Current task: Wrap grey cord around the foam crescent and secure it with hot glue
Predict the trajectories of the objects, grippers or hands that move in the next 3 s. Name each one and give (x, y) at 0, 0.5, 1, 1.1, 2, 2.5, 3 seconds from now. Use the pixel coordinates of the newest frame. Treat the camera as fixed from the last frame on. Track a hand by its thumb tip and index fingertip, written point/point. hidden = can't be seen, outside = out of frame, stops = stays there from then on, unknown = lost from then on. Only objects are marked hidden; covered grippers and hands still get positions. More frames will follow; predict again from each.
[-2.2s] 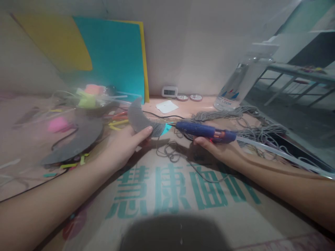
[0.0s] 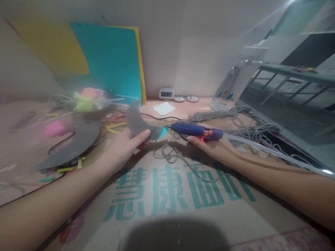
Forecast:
cord-wrapped teal foam crescent: (141, 125) (141, 127) (141, 126) (141, 126) (141, 123) (134, 124) (134, 125)
blue hot glue gun: (196, 131) (210, 105) (180, 93) (179, 97) (178, 100) stops
grey cord: (169, 153) (169, 153) (169, 153) (169, 153) (169, 153) (169, 153) (162, 146)
right hand: (185, 136)/(186, 133) (202, 108)/(196, 125) (178, 101)/(179, 100) (178, 104)/(179, 103) (197, 114)/(193, 115) (166, 147)/(160, 142) (161, 147)/(159, 149)

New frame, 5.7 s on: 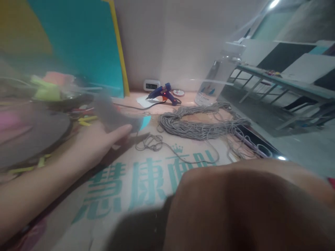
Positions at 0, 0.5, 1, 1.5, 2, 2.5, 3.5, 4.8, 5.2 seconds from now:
cord-wrapped teal foam crescent: hidden hidden hidden (102, 119) (114, 122) (114, 118) (126, 109) (117, 117) (113, 119)
grey cord: (151, 144) (151, 144) (148, 142) (149, 136) (156, 134) (159, 138) (159, 139) (155, 139) (153, 139)

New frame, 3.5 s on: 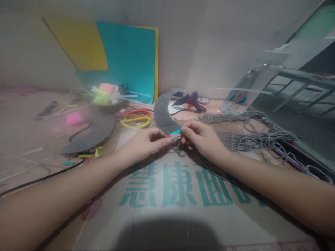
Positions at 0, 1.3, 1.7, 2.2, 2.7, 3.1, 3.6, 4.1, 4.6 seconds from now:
cord-wrapped teal foam crescent: (162, 116) (153, 122) (152, 123) (153, 134) (154, 146) (155, 157) (159, 154) (158, 146) (161, 150)
grey cord: (179, 145) (176, 145) (173, 144) (168, 144) (167, 138) (180, 144) (182, 144) (180, 144) (179, 141)
left hand: (173, 140)/(170, 142) (166, 133)/(158, 142) (168, 134)/(163, 137) unknown
right hand: (180, 127)/(183, 136) (182, 126)/(185, 134) (179, 132)/(183, 137) (174, 138)/(167, 131) (171, 148)/(166, 145) (188, 132)/(185, 123) (190, 135)/(188, 134) (188, 133)/(181, 129) (185, 137)/(177, 137)

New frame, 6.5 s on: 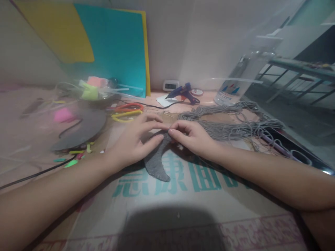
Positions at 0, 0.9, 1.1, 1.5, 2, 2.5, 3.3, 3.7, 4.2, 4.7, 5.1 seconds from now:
cord-wrapped teal foam crescent: (155, 157) (161, 153) (162, 147) (144, 113) (142, 111) (142, 110) (140, 112) (137, 113) (136, 116) (139, 118) (144, 121)
grey cord: (174, 141) (178, 138) (177, 138) (174, 132) (171, 131) (172, 130) (170, 132) (162, 130) (164, 134) (174, 131) (176, 130)
left hand: (161, 135)/(167, 129) (159, 136)/(171, 132) (161, 143)/(169, 136) (155, 119)/(154, 125) (151, 116)/(150, 121) (151, 115)/(151, 120) (152, 115)/(148, 123) (153, 118)/(150, 127) (153, 119)/(151, 131) (157, 123)/(154, 133) (159, 128)/(154, 139)
right hand: (168, 131)/(171, 138) (170, 125)/(174, 134) (169, 125)/(176, 139) (178, 111)/(176, 123) (173, 119)/(175, 129) (173, 118)/(180, 133) (172, 121)/(173, 134) (168, 126)/(165, 126) (163, 139)/(162, 141) (173, 120)/(171, 124) (175, 118)/(174, 120)

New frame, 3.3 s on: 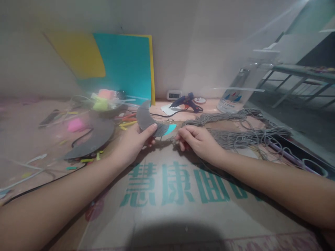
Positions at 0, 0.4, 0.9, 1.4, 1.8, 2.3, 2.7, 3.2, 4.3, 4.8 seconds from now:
cord-wrapped teal foam crescent: (147, 122) (144, 123) (143, 126) (146, 128) (150, 131) (154, 128) (158, 121) (158, 120) (159, 122) (154, 120)
grey cord: (175, 142) (167, 139) (169, 143) (179, 141) (181, 139) (181, 142) (180, 144) (181, 143) (181, 145) (180, 136)
left hand: (158, 125)/(154, 132) (159, 128)/(156, 136) (159, 129)/(156, 140) (162, 133)/(159, 142) (164, 138)/(159, 148) (164, 135)/(160, 138) (170, 147)/(169, 130) (167, 144)/(167, 133) (165, 144)/(167, 134) (163, 140)/(164, 131)
right hand: (177, 131)/(178, 143) (174, 135)/(170, 135) (169, 148)/(168, 151) (178, 130)/(176, 134) (179, 127)/(179, 129) (178, 130)/(178, 135) (176, 133)/(178, 139) (176, 134)/(179, 140) (176, 135)/(176, 138) (182, 125)/(184, 129)

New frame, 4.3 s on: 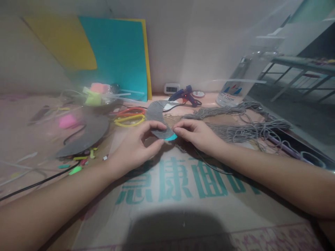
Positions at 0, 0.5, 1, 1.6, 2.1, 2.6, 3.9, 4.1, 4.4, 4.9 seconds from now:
grey cord: (178, 139) (178, 131) (176, 136) (174, 135) (173, 136) (173, 135) (175, 137) stops
right hand: (173, 129)/(173, 133) (180, 119)/(182, 123) (172, 129)/(174, 135) (169, 131)/(176, 140) (168, 137)/(174, 141) (168, 136)/(174, 141) (171, 133)/(178, 143) (171, 132)/(178, 143) (168, 141)/(175, 145) (169, 139)/(177, 144)

